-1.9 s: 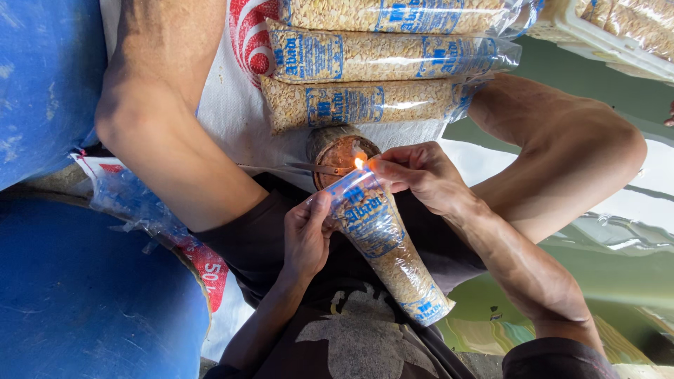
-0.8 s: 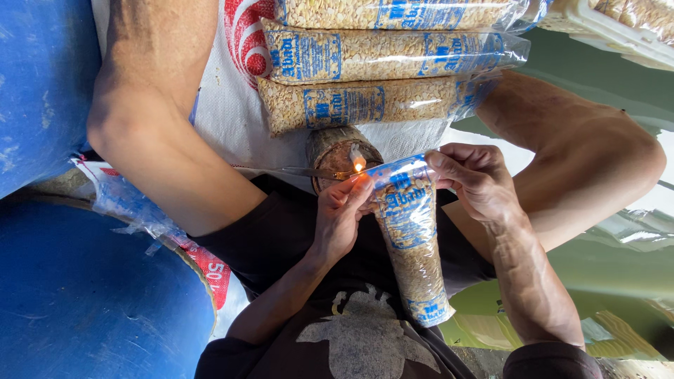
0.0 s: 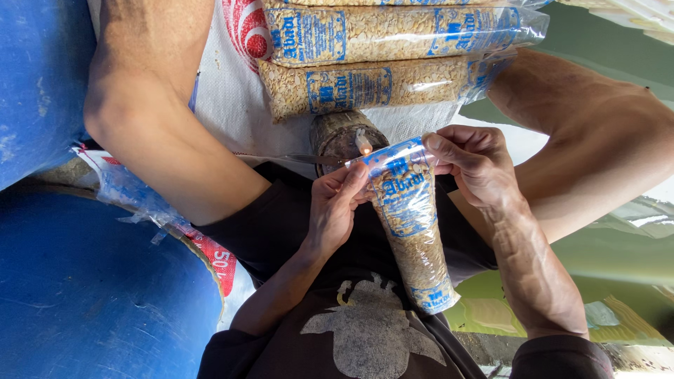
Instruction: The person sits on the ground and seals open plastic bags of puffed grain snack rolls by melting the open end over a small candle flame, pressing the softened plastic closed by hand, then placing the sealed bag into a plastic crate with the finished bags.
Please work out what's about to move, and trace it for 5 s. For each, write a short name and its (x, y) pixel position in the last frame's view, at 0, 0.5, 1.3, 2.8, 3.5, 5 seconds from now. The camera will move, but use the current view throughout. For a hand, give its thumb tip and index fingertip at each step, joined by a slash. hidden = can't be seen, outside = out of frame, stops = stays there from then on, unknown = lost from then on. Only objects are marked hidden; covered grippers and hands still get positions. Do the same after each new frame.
clear bag of puffed grain with blue print: (413, 224) (399, 228) (383, 239) (409, 230) (389, 234) (374, 255)
left hand: (356, 170)/(376, 162) (338, 179)/(359, 170) (315, 199)/(337, 194) (349, 180)/(368, 169) (324, 195)/(344, 185) (373, 322)/(384, 302)
right hand: (435, 140)/(425, 142) (412, 146)/(404, 146) (386, 158)/(379, 161) (432, 147)/(424, 148) (400, 155)/(392, 156) (392, 333)/(395, 314)

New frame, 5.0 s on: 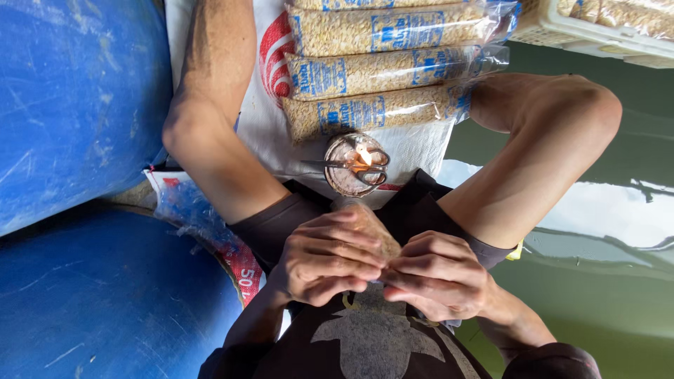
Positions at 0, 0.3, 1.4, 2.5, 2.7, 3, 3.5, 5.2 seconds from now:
clear bag of puffed grain with blue print: (369, 230) (374, 260) (373, 235) (420, 246) (410, 239) (388, 235) (413, 268) outside
black-handled scissors: (353, 165) (353, 166) (448, 291) (417, 249) (402, 201) (375, 168) (366, 167) (366, 167)
left hand: (372, 295)/(378, 267) (384, 283)/(386, 242) (366, 290)/(377, 278) (382, 274)/(405, 235) (372, 274)/(377, 230) (369, 290)/(368, 264) (455, 360)/(463, 336) outside
right hand: (389, 302)/(389, 280) (381, 184)/(382, 167) (502, 343)/(486, 290) (438, 268)/(434, 245) (432, 199)/(415, 180) (403, 178)/(407, 163) (389, 303)/(373, 247) unknown

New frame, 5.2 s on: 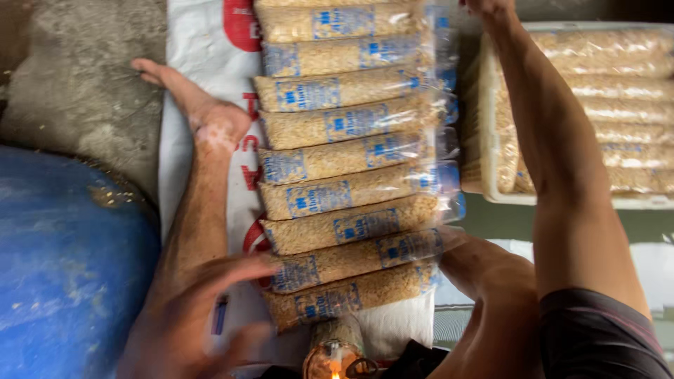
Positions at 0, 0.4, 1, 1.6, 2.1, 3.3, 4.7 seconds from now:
clear bag of puffed grain with blue print: hidden hidden (470, 219) outside outside outside outside
left hand: (197, 207)/(142, 109) (167, 67)/(147, 70) outside outside outside outside outside

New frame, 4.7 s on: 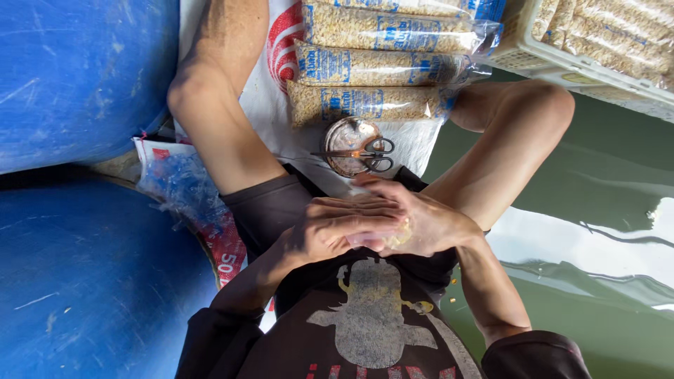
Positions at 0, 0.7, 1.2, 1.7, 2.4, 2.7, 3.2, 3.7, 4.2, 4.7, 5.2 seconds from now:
clear bag of puffed grain with blue print: (388, 232) (374, 229) (362, 227) (356, 229) (358, 226) (357, 227) (358, 229) (351, 230) (362, 236) (411, 248) (399, 242)
left hand: (381, 248)/(389, 219) (347, 241)/(362, 197) (332, 246)/(344, 235) (337, 262)/(339, 253) (327, 235)/(333, 235) (350, 271)/(338, 232) (359, 264)/(353, 226) (349, 261)/(361, 231) (378, 324)/(395, 293) (365, 194)/(379, 193) (346, 193)/(364, 191)
right hand: (386, 254)/(367, 192) (391, 256)/(359, 194) (395, 274)/(386, 253) (408, 267)/(387, 258) (406, 243)/(384, 241) (400, 238)/(381, 220) (404, 285)/(409, 190) (385, 265)/(376, 229) (430, 317)/(413, 295) (410, 171)/(396, 180) (395, 172)/(386, 178)

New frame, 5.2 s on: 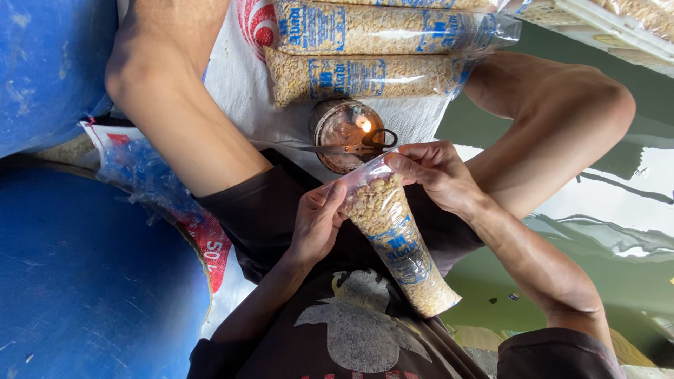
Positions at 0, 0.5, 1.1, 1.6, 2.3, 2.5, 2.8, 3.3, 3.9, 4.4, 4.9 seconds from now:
clear bag of puffed grain with blue print: (396, 240) (390, 235) (388, 231) (389, 226) (402, 221) (406, 221) (412, 218) (414, 218) (396, 219) (388, 243) (385, 285)
left hand: (338, 184)/(359, 179) (329, 179)/(349, 172) (320, 178)/(338, 171) (325, 169)/(343, 164) (350, 157)/(369, 152) (355, 161)/(368, 151) (367, 159)/(377, 150) (368, 156)/(382, 149) (336, 167)/(352, 158) (314, 213)/(328, 203) (343, 272)/(358, 264)
right hand: (395, 161)/(383, 165) (385, 158)/(374, 157) (377, 149)/(368, 148) (386, 143)/(377, 142) (417, 138)/(407, 137) (424, 136)/(414, 136) (440, 135)/(430, 133) (444, 133)/(434, 134) (407, 135)/(397, 134) (397, 180)/(386, 171) (460, 354)/(444, 345)

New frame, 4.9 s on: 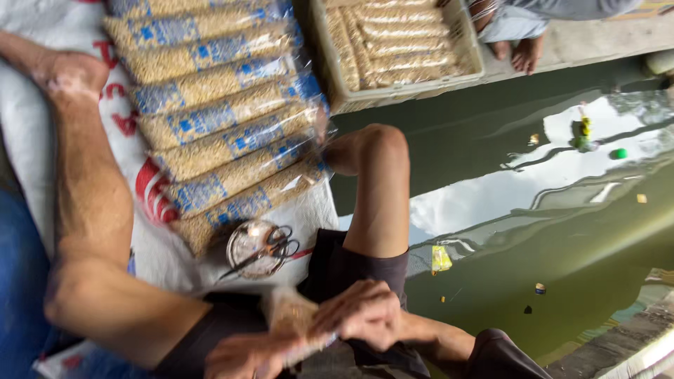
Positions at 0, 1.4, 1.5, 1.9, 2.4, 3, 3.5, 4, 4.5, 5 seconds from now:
clear bag of puffed grain with blue print: (295, 319) (525, 111) (534, 50) outside outside outside stops
clear bag of puffed grain with blue print: hidden outside outside outside outside outside outside (427, 61) (369, 269) (358, 271)
left hand: (272, 333)/(283, 321) (207, 112)/(96, 65) outside outside outside outside outside (386, 265)/(319, 167) (346, 290)/(328, 238) (347, 282)/(328, 243)
right hand: (350, 330)/(345, 333) (535, 109)/(499, 87) (504, 62)/(479, 56) outside outside outside unknown

